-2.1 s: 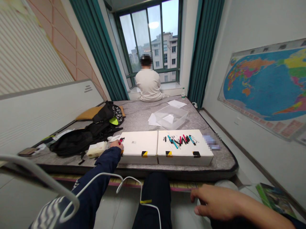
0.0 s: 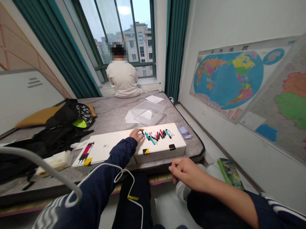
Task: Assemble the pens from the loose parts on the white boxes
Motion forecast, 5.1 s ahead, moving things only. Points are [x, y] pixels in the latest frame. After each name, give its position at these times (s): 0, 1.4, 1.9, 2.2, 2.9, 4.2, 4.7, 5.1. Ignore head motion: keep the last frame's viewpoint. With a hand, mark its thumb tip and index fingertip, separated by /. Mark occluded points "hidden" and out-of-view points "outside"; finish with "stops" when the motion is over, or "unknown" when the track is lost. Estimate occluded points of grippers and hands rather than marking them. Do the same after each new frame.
black pen barrel section: [142, 133] [129, 134] [134, 135] [133, 136] [131, 134] [126, 135] hidden hidden
left hand: [143, 136]/[143, 131] [137, 136]/[134, 131] [141, 140]/[137, 132] [141, 139]/[137, 133] [137, 137]/[137, 134] [135, 135]/[134, 134] [132, 136]/[134, 135] [127, 144]/[133, 137]
right hand: [171, 168]/[174, 183] [153, 139]/[153, 138] [154, 143]/[157, 141] [153, 137]/[157, 138] [161, 138]/[162, 138] [158, 145]/[158, 143] stops

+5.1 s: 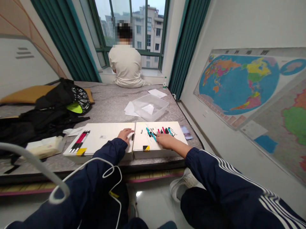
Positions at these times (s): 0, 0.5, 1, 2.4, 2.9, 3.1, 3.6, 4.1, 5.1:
black pen barrel section: hidden hidden hidden hidden [142, 131] [141, 134] [144, 135] [138, 132] [134, 130]
left hand: [126, 137]/[133, 131] [131, 138]/[135, 137] [132, 139]/[133, 138] unknown

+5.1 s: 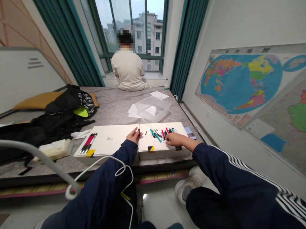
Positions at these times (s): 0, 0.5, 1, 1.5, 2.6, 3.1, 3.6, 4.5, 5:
black pen barrel section: [139, 131] [141, 133] [145, 135] [144, 134] [150, 135] [150, 136] [160, 132] [169, 134] [149, 134]
left hand: [139, 131]/[138, 128] [142, 133]/[139, 133] [144, 135]/[144, 133] [146, 135]/[143, 134] [149, 134]/[147, 134] [148, 139]/[151, 137] [162, 134]/[161, 132] [171, 136]/[170, 135] [149, 135]/[150, 135]
right hand: [167, 143]/[168, 143] [170, 148]/[170, 148] [168, 141]/[166, 140] [166, 141]/[165, 141] [164, 131]/[162, 132] [155, 133]/[152, 134] [171, 125]/[167, 125] [180, 130]/[174, 129] [182, 124]/[180, 125]

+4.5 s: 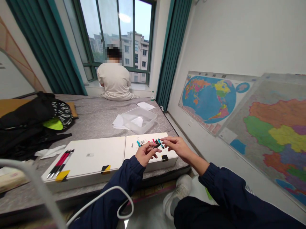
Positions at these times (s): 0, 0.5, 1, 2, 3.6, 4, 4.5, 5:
black pen barrel section: [155, 146] [136, 147] [125, 145] [123, 145] [121, 144] [123, 144] [123, 147] [128, 147]
thin white pen refill: hidden hidden hidden hidden hidden [132, 140] [159, 139] [167, 135]
left hand: [158, 149]/[156, 147] [136, 149]/[137, 148] [126, 146]/[126, 145] [124, 145]/[122, 147] [122, 146]/[122, 146] [124, 146]/[124, 144] [125, 147]/[124, 146] [128, 150]/[128, 147]
right hand: [165, 142]/[160, 141] [167, 136]/[165, 137] [153, 145]/[154, 146] [152, 147]/[153, 148] [137, 140]/[138, 140] [130, 138]/[131, 140] [158, 134]/[157, 132] [159, 136]/[159, 137]

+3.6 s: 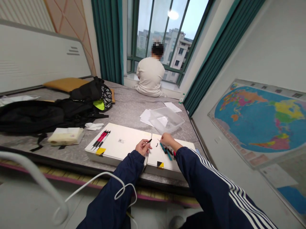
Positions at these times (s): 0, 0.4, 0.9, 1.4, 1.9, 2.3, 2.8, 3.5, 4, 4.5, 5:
black pen barrel section: [149, 141] [150, 142] [149, 144] [153, 145] [152, 145] [154, 146] [157, 149] [157, 149] [156, 148] [156, 149] [153, 148]
thin white pen refill: hidden [160, 140] [188, 149] [199, 149] [182, 160] [181, 159] [170, 153] [168, 152] [174, 145] [164, 143] [169, 146]
left hand: [150, 143]/[148, 142] [151, 144]/[150, 142] [152, 145]/[150, 143] [153, 148]/[153, 146] [153, 148]/[153, 145] [153, 149]/[154, 146] [155, 152]/[156, 149] [156, 151]/[157, 148] [156, 151]/[156, 148] stops
right hand: [162, 141]/[162, 141] [159, 138]/[159, 140] [189, 144]/[187, 142] [190, 147]/[187, 146] [179, 161]/[180, 159] [180, 160]/[179, 158] [168, 152]/[166, 150] [166, 150]/[164, 149] [172, 141]/[169, 141] [165, 144]/[163, 144] [163, 144]/[163, 142]

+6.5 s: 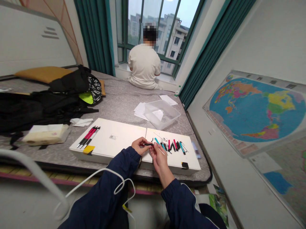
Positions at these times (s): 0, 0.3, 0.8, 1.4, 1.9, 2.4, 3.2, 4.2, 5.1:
thin white pen refill: [161, 151] [161, 151] [159, 152] [159, 152] [159, 152] [158, 153] [159, 154] [173, 170] [166, 176]
right hand: [156, 145]/[155, 144] [155, 145]/[155, 145] [155, 145]/[152, 147] [155, 144]/[151, 149] [155, 143]/[152, 151] [152, 145]/[149, 149] [153, 145]/[150, 148] [166, 166]/[167, 164] [166, 179]/[165, 179]

